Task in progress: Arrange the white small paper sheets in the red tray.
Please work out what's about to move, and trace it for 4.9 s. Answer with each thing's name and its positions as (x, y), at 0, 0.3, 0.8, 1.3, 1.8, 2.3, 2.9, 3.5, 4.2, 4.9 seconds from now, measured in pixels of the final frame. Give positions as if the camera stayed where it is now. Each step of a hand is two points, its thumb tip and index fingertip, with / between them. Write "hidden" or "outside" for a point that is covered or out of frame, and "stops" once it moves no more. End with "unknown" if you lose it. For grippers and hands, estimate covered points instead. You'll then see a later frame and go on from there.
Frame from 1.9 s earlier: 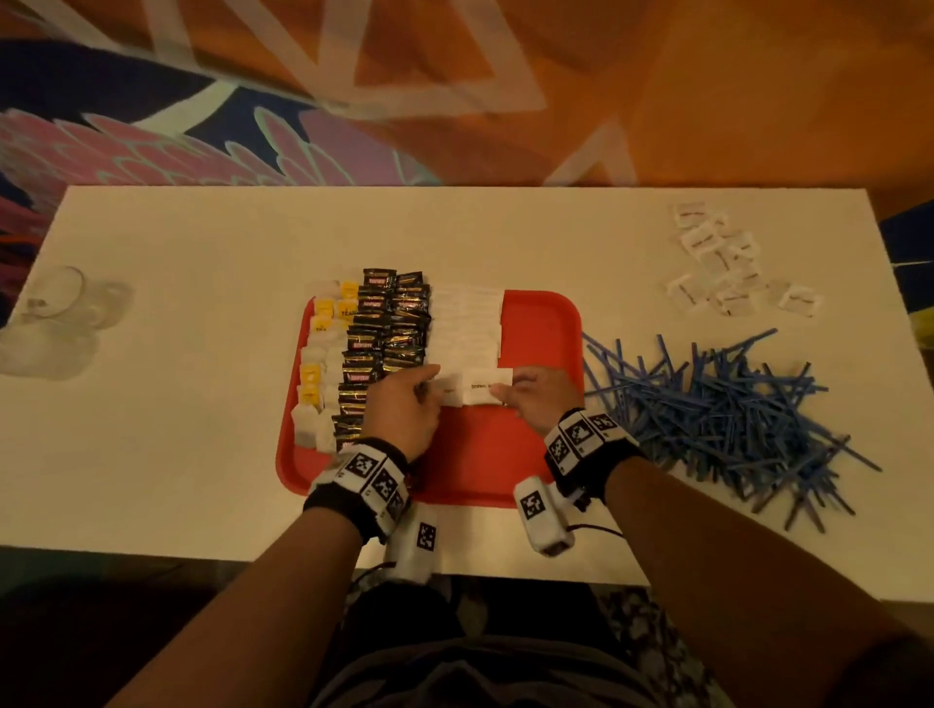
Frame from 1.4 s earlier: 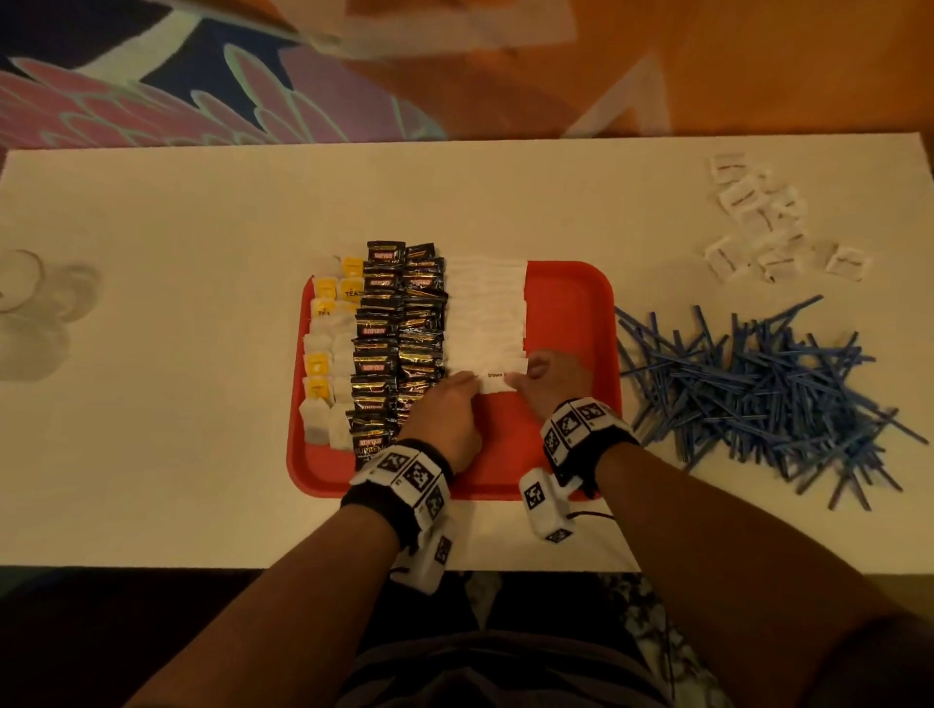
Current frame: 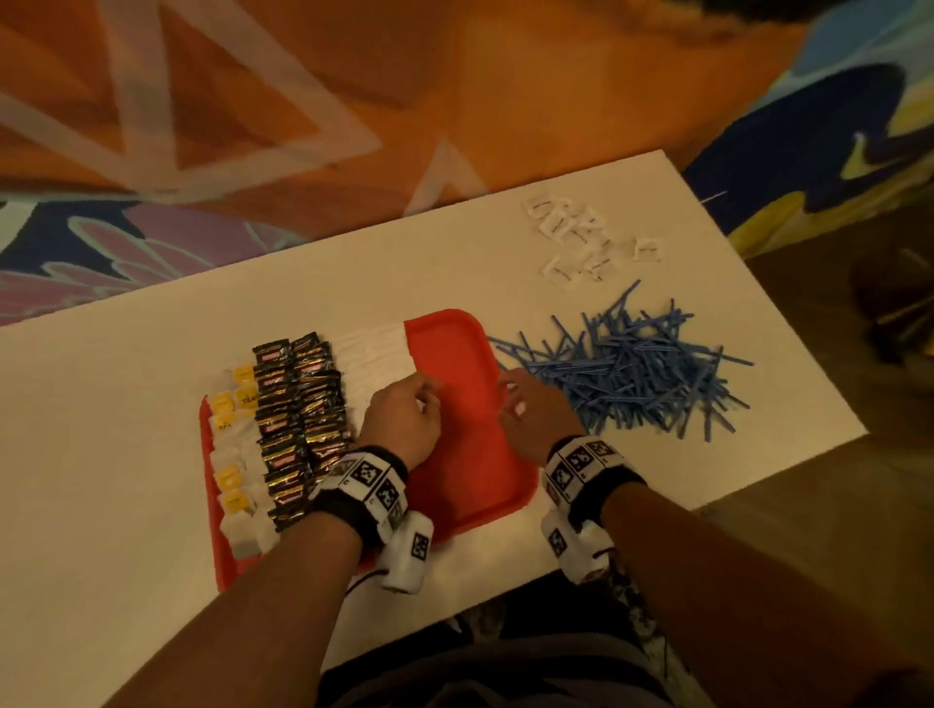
bunch of white sugar packets: (579, 236) (579, 236) (577, 229) (570, 272) (539, 284) (427, 317) (305, 395) hidden hidden hidden
white sugar packet: hidden hidden hidden hidden hidden hidden (335, 348) (358, 336) (393, 391) (386, 453)
left hand: (431, 395)/(441, 386) (543, 347)/(538, 316) (558, 277)/(608, 242) (570, 278)/(572, 275) (542, 276)/(546, 262) (425, 277)/(459, 288) (301, 348)/(307, 348) (355, 339)/(351, 343) (362, 362)/(368, 377) (261, 479)/(270, 480)
right hand: (502, 407)/(494, 384) (604, 376)/(594, 358) (644, 328)/(633, 312) (633, 319)/(625, 302) (586, 264)/(590, 248) (431, 317)/(433, 300) (347, 349)/(358, 349) (356, 319)/(365, 320) (395, 375)/(396, 366) (391, 457)/(411, 467)

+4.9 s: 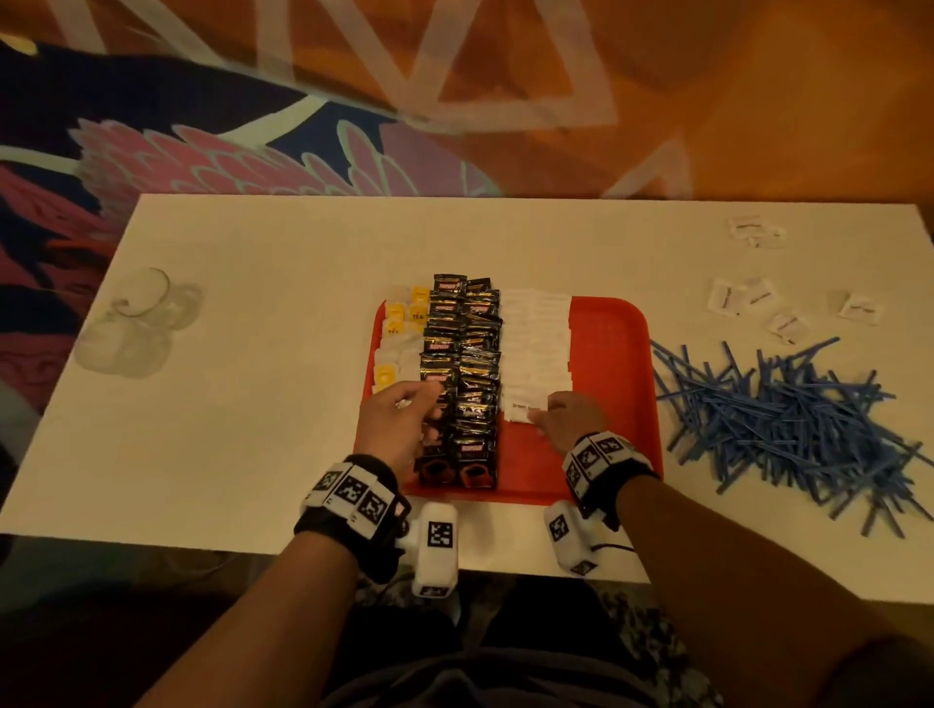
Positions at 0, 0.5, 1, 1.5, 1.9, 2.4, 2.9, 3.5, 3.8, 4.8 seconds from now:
bunch of white sugar packets: hidden hidden hidden (501, 369) (512, 331) (494, 309) hidden hidden hidden (468, 395)
white sugar packet: hidden hidden hidden hidden (564, 316) (579, 303) (566, 320) (566, 399) (552, 410) (557, 412)
left hand: (434, 382)/(439, 386) (409, 389)/(415, 394) (423, 373)/(435, 391) (481, 300)/(528, 345) (562, 310)/(550, 326) (532, 288)/(536, 300) (543, 324)/(541, 312) (485, 350)/(496, 385) (470, 373)/(477, 404) (449, 345)/(487, 386)
right hand: (530, 412)/(543, 428) (522, 409)/(544, 410) (540, 409)/(524, 398) (508, 344)/(520, 348) (564, 309)/(575, 314) (564, 318)/(578, 311) (584, 283)/(562, 302) (565, 400)/(572, 398) (555, 408)/(566, 403) (537, 379)/(540, 364)

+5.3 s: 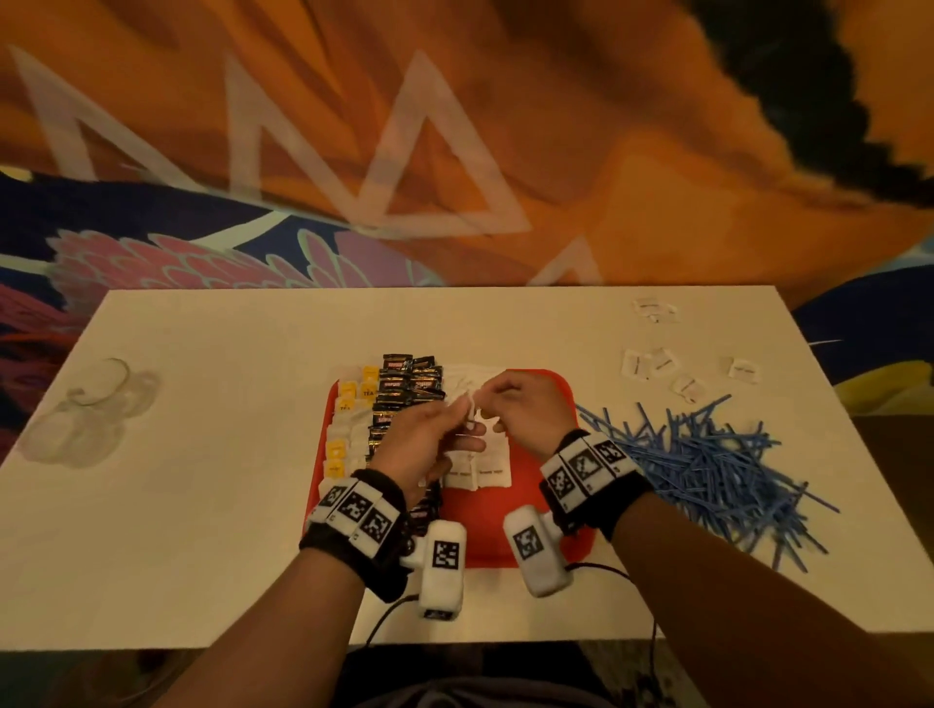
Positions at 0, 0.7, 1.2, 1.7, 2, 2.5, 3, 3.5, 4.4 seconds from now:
white sugar packet: (473, 403) (480, 410) (472, 439) (483, 479) (465, 484) stops
white sugar packet: hidden hidden hidden hidden hidden hidden hidden (465, 447) (481, 431)
left hand: (462, 394)/(475, 414) (476, 405)/(477, 406) (426, 391)/(444, 416) (402, 439)/(410, 464) (368, 449)/(378, 474) (362, 452)/(373, 473) (362, 418)/(409, 442) (436, 379)/(475, 412) (452, 424)/(457, 421)
right hand: (476, 397)/(479, 403) (487, 388)/(483, 404) (470, 438)/(488, 449) (482, 474)/(496, 474) (462, 479)/(478, 476) (462, 480)/(459, 475) (417, 460)/(428, 449) (463, 444)/(473, 442) (478, 439)/(488, 426)

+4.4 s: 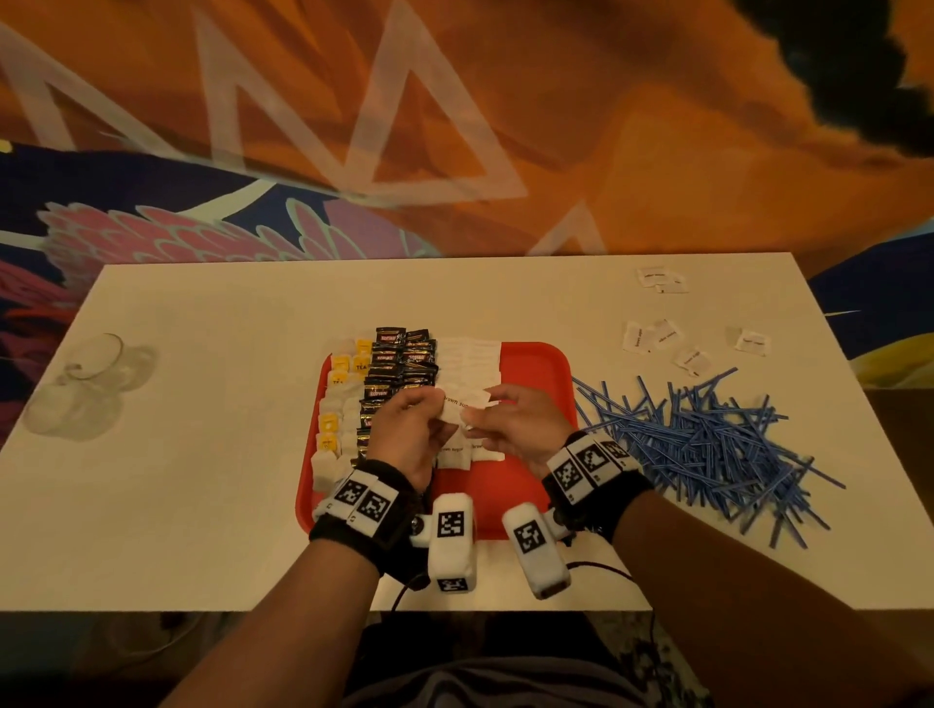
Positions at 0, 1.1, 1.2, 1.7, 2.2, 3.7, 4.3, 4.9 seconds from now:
white sugar packet: (464, 404) (478, 454) stops
bunch of white sugar packets: hidden hidden hidden hidden hidden (681, 305) (655, 320) (513, 379)
left hand: (438, 397)/(442, 394) (374, 463)/(382, 455) (370, 466)/(377, 457) (361, 463)/(366, 456) (452, 423)/(462, 426) (678, 312)/(675, 298) (655, 309)/(682, 311) (518, 345)/(521, 355)
right hand: (463, 413)/(475, 399) (486, 451)/(495, 448) (489, 452)/(500, 450) (483, 462)/(463, 448) (534, 467)/(534, 434) (729, 355)/(734, 338) (668, 318)/(665, 314) (606, 360)/(610, 359)

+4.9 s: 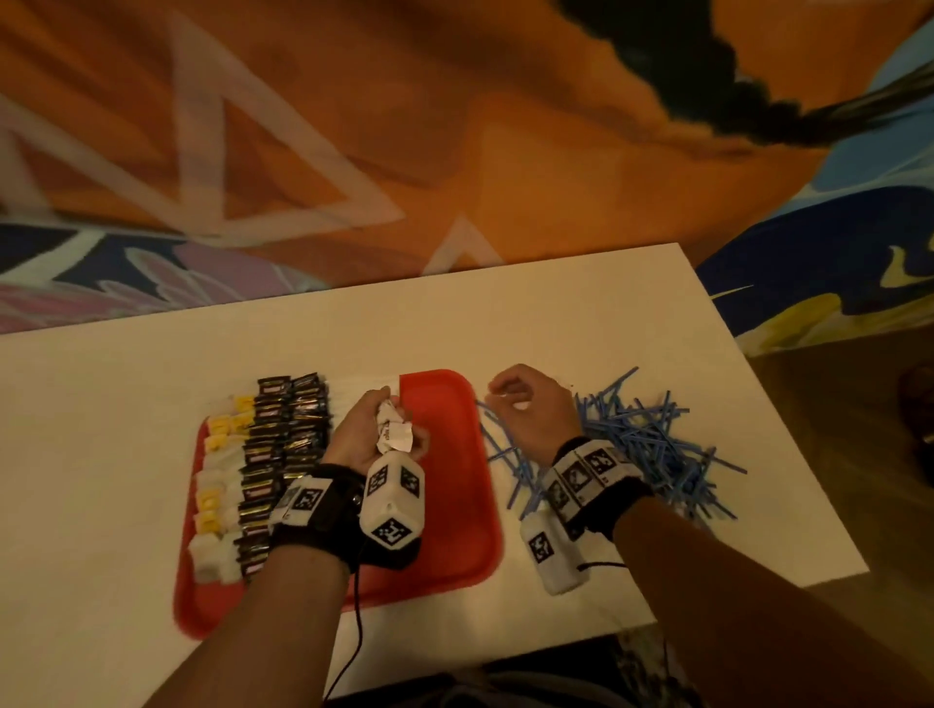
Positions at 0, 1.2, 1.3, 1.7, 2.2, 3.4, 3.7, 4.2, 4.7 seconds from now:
bunch of white sugar packets: (393, 429) (441, 466) (444, 457) (388, 431) (278, 486) (217, 582) (216, 582) (260, 565) (313, 499)
white sugar packet: hidden (549, 378) (541, 368) (437, 404) (346, 484) (357, 523) stops
left hand: (396, 390)/(396, 403) (448, 415)/(449, 446) (459, 407)/(458, 439) (428, 415)/(428, 434) (319, 461)/(322, 472) (252, 549)/(262, 563) (249, 548)/(262, 565) (236, 509)/(278, 540) (291, 452)/(330, 467)
right hand: (489, 394)/(492, 393) (545, 377)/(552, 380) (533, 372)/(540, 371) (436, 419)/(439, 404) (350, 451)/(352, 459) (362, 517)/(381, 519) (361, 531)/(355, 520) (315, 520)/(316, 515) (325, 479)/(328, 473)

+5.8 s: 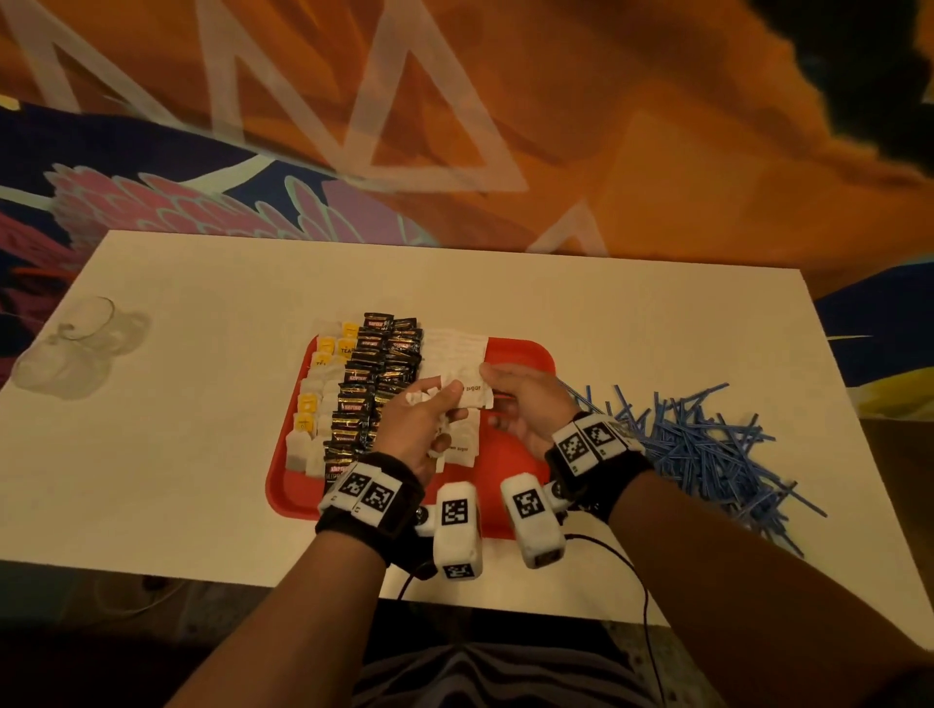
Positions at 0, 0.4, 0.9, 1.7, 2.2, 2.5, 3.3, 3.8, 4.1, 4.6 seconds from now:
bunch of white sugar packets: (420, 397) (387, 407) (347, 444) (333, 436) (389, 415) (401, 385) (398, 359) (386, 367) (370, 368) (328, 430)
white sugar packet: (471, 390) (432, 421) (448, 459) (452, 459) (446, 458) (446, 458) (446, 458) (446, 458) (446, 458) hidden
white sugar packet: hidden hidden hidden hidden hidden (430, 361) (454, 361) (440, 382) (421, 388) (431, 463)
left hand: (459, 386)/(452, 382) (425, 387)/(425, 401) (380, 426)/(381, 434) (365, 417)/(373, 441) (389, 353)/(416, 399) (405, 343)/(417, 371) (439, 351)/(437, 343) (425, 352)/(427, 360) (408, 351)/(404, 354) (360, 417)/(364, 418)
right hand: (477, 371)/(476, 374) (441, 419)/(457, 413) (456, 460)/(468, 454) (441, 460)/(443, 448) (391, 398)/(403, 402) (440, 357)/(451, 355) (452, 324)/(458, 341) (444, 367)/(436, 365) (422, 381)/(435, 367) (435, 458)/(447, 451)

